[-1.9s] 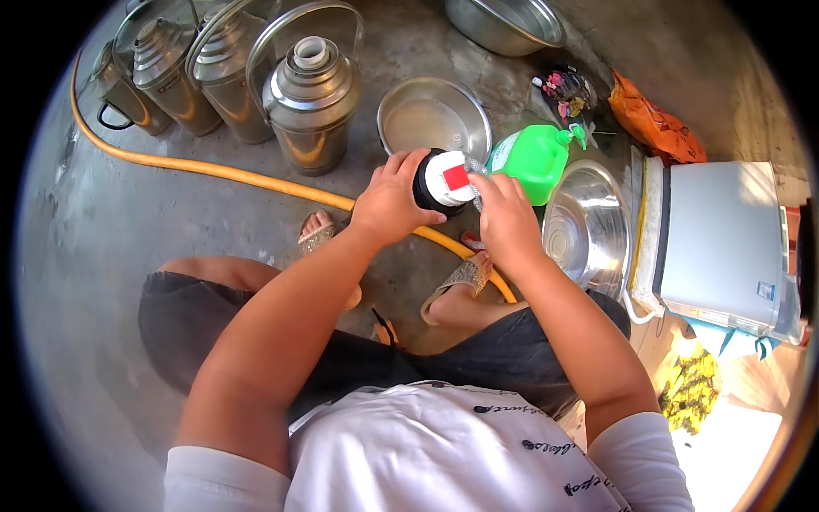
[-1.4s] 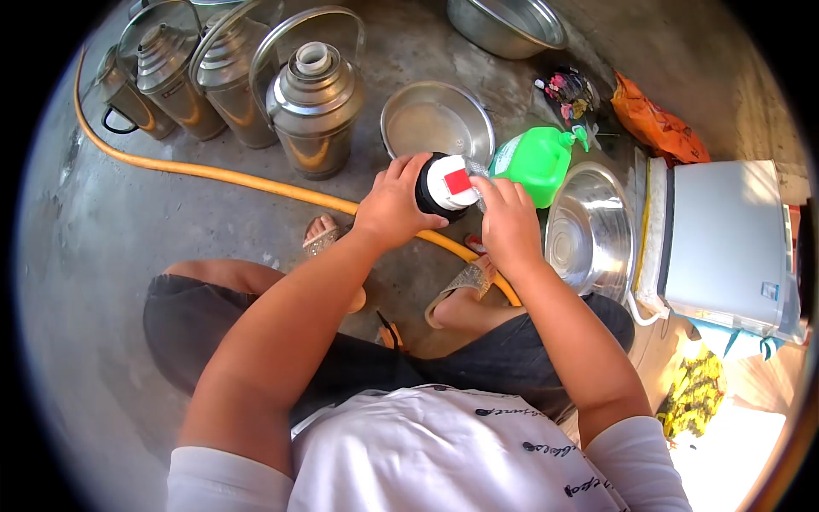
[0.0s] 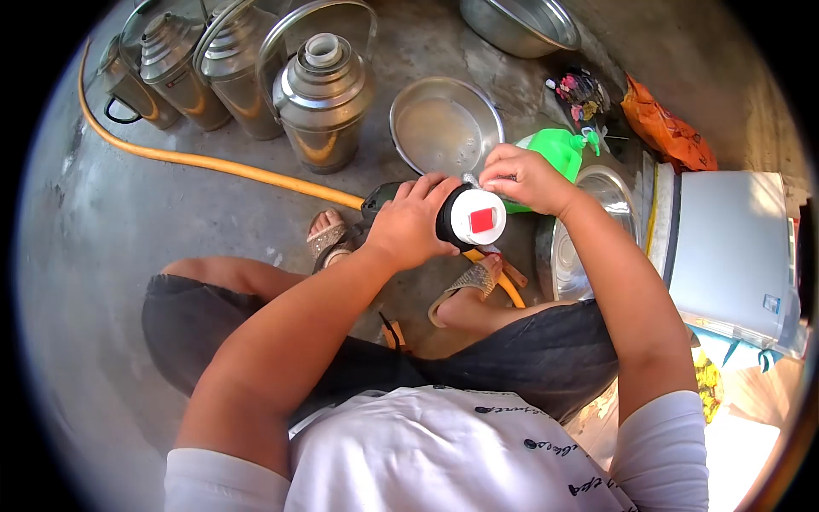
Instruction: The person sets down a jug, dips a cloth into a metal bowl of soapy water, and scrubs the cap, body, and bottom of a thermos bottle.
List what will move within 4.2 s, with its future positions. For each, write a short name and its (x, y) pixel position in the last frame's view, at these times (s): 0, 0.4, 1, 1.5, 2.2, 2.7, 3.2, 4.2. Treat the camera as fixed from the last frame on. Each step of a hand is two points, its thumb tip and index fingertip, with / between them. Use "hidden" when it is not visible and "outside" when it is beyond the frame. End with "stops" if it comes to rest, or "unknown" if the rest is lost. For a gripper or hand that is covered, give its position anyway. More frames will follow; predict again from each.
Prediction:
dark thermos bottle with white and red cap: (445, 215) (446, 209) (449, 222) (447, 222) (439, 200) (435, 189) (437, 184) hidden
silver mesh scrubbing cloth: (472, 180) (481, 185) (462, 205) (469, 198) (488, 184) (448, 166) (456, 172) (469, 170)
left hand: (450, 246)/(453, 177) (450, 241)/(453, 168) (451, 248)/(463, 178) (449, 245)/(462, 177) (440, 231)/(446, 159) (447, 213)/(439, 143) (450, 209)/(439, 143) unknown
right hand: (484, 182)/(476, 179) (488, 188)/(483, 180) (474, 218)/(474, 207) (483, 209)/(475, 198) (482, 191)/(476, 181) (456, 182)/(451, 164) (455, 182)/(453, 169) (464, 175)/(463, 152)

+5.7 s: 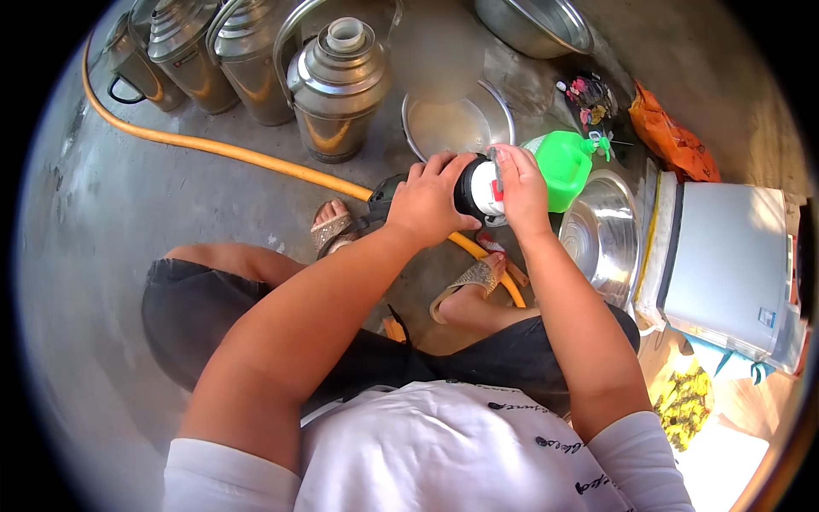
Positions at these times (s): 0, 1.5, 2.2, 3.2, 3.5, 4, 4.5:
dark thermos bottle with white and red cap: (461, 191) (474, 218) (453, 169) (443, 180) (426, 187) (443, 198) (452, 203)
silver mesh scrubbing cloth: (496, 173) (510, 212) (488, 170) (469, 214) (468, 209) (471, 227) (475, 199)
left hand: (469, 225)/(466, 155) (477, 247)/(487, 180) (463, 200)/(451, 134) (448, 213)/(450, 147) (434, 210)/(438, 148) (449, 219)/(450, 148) (460, 223)/(464, 160)
right hand: (498, 152)/(491, 147) (523, 189)/(510, 176) (476, 172)/(493, 140) (494, 145)/(489, 137) (481, 173)/(490, 153) (495, 189)/(477, 170) (478, 184)/(478, 161)

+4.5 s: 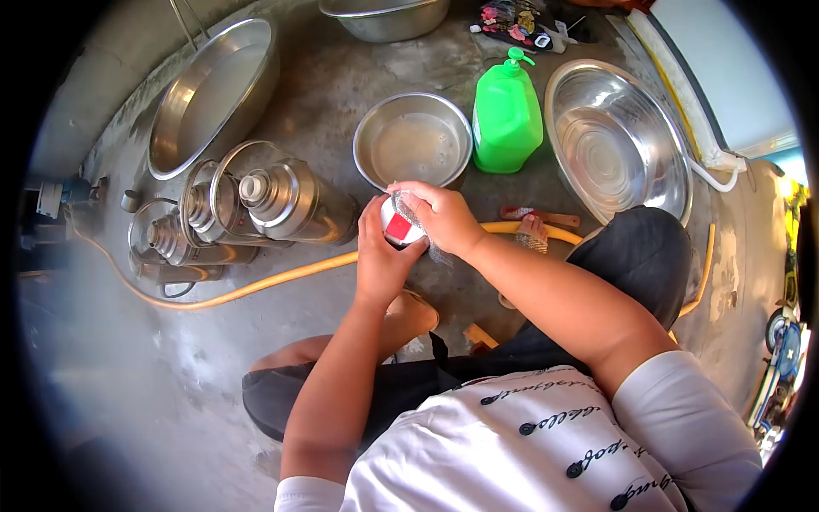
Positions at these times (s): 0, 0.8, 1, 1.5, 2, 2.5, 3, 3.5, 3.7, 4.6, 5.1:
dark thermos bottle with white and red cap: (401, 230) (399, 241) (386, 234) (374, 230) (392, 243) (378, 236) (407, 246) (417, 261) (420, 265) (426, 255) (398, 230)
silver mesh scrubbing cloth: (412, 215) (428, 250) (408, 236) (422, 219) (391, 210) (392, 214) (394, 204) (406, 217) (385, 226) (406, 218) (409, 180)
left hand: (421, 239)/(384, 194) (417, 246)/(383, 199) (407, 245)/(371, 196) (371, 242)/(333, 208) (393, 262)/(364, 215) (385, 254)/(351, 210) (404, 269)/(390, 209) (421, 285)/(392, 234) (424, 291)/(397, 240) (430, 281)/(400, 229) (397, 244)/(352, 206)
right hand: (403, 204)/(393, 186) (385, 200)/(392, 197) (382, 183)/(384, 189) (431, 169)/(413, 173) (383, 189)/(382, 200) (394, 218)/(380, 200) (397, 206)/(391, 204) (405, 227)/(402, 221) (391, 232)/(389, 222) (407, 214)/(410, 214) (406, 179)/(409, 180)

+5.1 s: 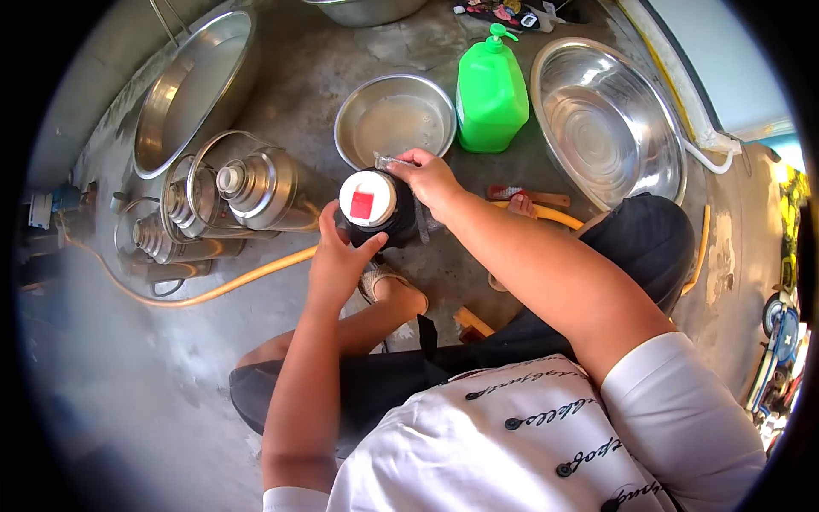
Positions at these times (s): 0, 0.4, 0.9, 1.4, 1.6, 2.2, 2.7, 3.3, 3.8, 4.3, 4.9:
dark thermos bottle with white and red cap: (379, 215) (377, 213) (365, 193) (362, 187) (364, 183) (371, 214) (359, 208) (353, 225) (364, 235) (365, 221) (365, 234)
silver mesh scrubbing cloth: (389, 164) (365, 162) (372, 229) (368, 232) (369, 223) (348, 168) (367, 177) (320, 188) (318, 212) (367, 235) (374, 225)
left hand: (378, 230)/(330, 194) (373, 190)/(350, 161) (356, 158)/(331, 149) (356, 169)/(330, 160) (359, 171)/(333, 160) (358, 194)/(334, 178) (325, 193)/(307, 187) (322, 228)/(306, 211) (342, 252)/(313, 224) (349, 252)/(324, 215) (360, 257)/(338, 215)
right hand: (386, 163)/(389, 164) (377, 175)/(373, 169) (382, 222)/(366, 203) (367, 236)/(364, 225) (365, 221)/(373, 205) (347, 163)/(347, 153) (370, 190)/(369, 177) (341, 191)/(331, 189) (338, 203)/(332, 205) (360, 241)/(354, 217) (364, 232)/(359, 203)

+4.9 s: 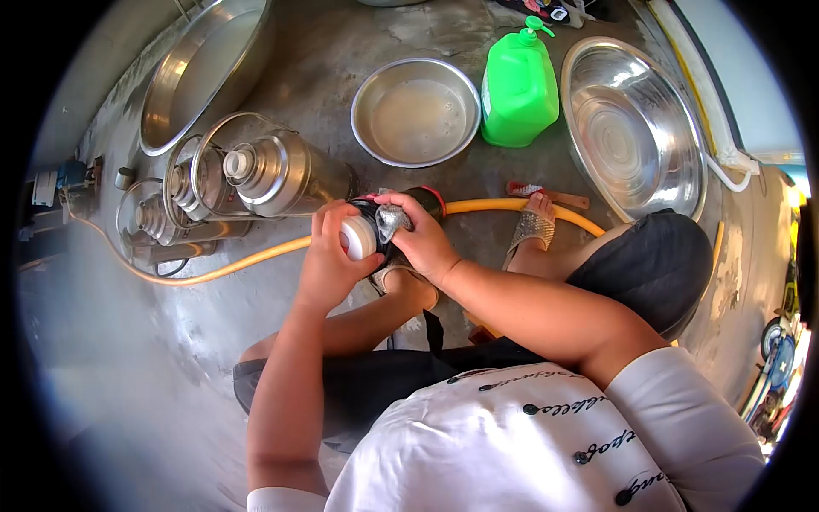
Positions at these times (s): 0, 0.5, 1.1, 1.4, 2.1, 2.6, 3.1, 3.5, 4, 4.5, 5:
dark thermos bottle with white and red cap: (381, 230) (392, 236) (411, 250) (420, 253) (435, 243) (427, 200) (415, 198) (419, 197) (418, 192) stops
silver mesh scrubbing cloth: (392, 220) (392, 199) (415, 206) (390, 210) (415, 191) (481, 194) (459, 177) (387, 184) (401, 182) (460, 206) (443, 196)
left hand: (375, 254)/(354, 208) (383, 258)/(372, 207) (397, 281)/(393, 215) (410, 284)/(397, 216) (429, 274)/(389, 201) (424, 193)/(384, 169) (412, 196)/(373, 164) (436, 205)/(386, 159) (438, 203)/(385, 164) (428, 202)/(373, 166) (424, 204)/(373, 170)
right hand: (381, 227)/(377, 195) (386, 208)/(374, 185) (408, 217)/(396, 201) (409, 215)/(399, 205) (419, 206)/(414, 190) (475, 162)/(470, 157) (445, 176)/(452, 165) (403, 196)/(393, 189) (422, 195)/(401, 180) (461, 194)/(436, 180) (450, 183)/(428, 178)

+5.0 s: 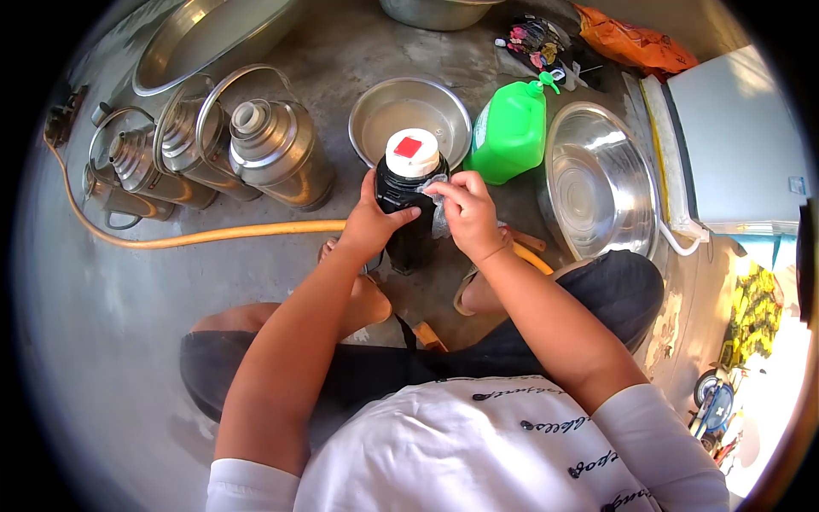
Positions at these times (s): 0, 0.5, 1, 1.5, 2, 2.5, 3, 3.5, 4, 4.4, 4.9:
dark thermos bottle with white and red cap: (409, 195) (403, 204) (409, 218) (404, 208) (397, 209) (417, 192) (391, 186) (392, 160) (417, 154) (425, 163) (425, 172)
silver mesh scrubbing cloth: (438, 205) (446, 186) (439, 172) (432, 160) (425, 166) (426, 129) (385, 128) (406, 102) (440, 110) (450, 112) (467, 251)
left hand: (416, 210)/(370, 167) (406, 223)/(371, 178) (414, 240)/(379, 183) (411, 222)/(374, 180) (403, 197)/(384, 182) (396, 179)/(390, 168) (371, 168)/(376, 159) (358, 173)/(359, 159) (357, 173)/(363, 148) (354, 171)/(365, 145) (357, 149)/(367, 128)
right hand: (446, 195)/(430, 185) (450, 177)/(444, 162) (430, 164)/(418, 167) (436, 152)/(421, 150) (424, 182)/(432, 162) (424, 148)/(427, 112) (394, 149)/(404, 99) (424, 124)/(427, 88) (474, 131)/(453, 118) (484, 134)/(452, 131) (454, 190)/(443, 195)

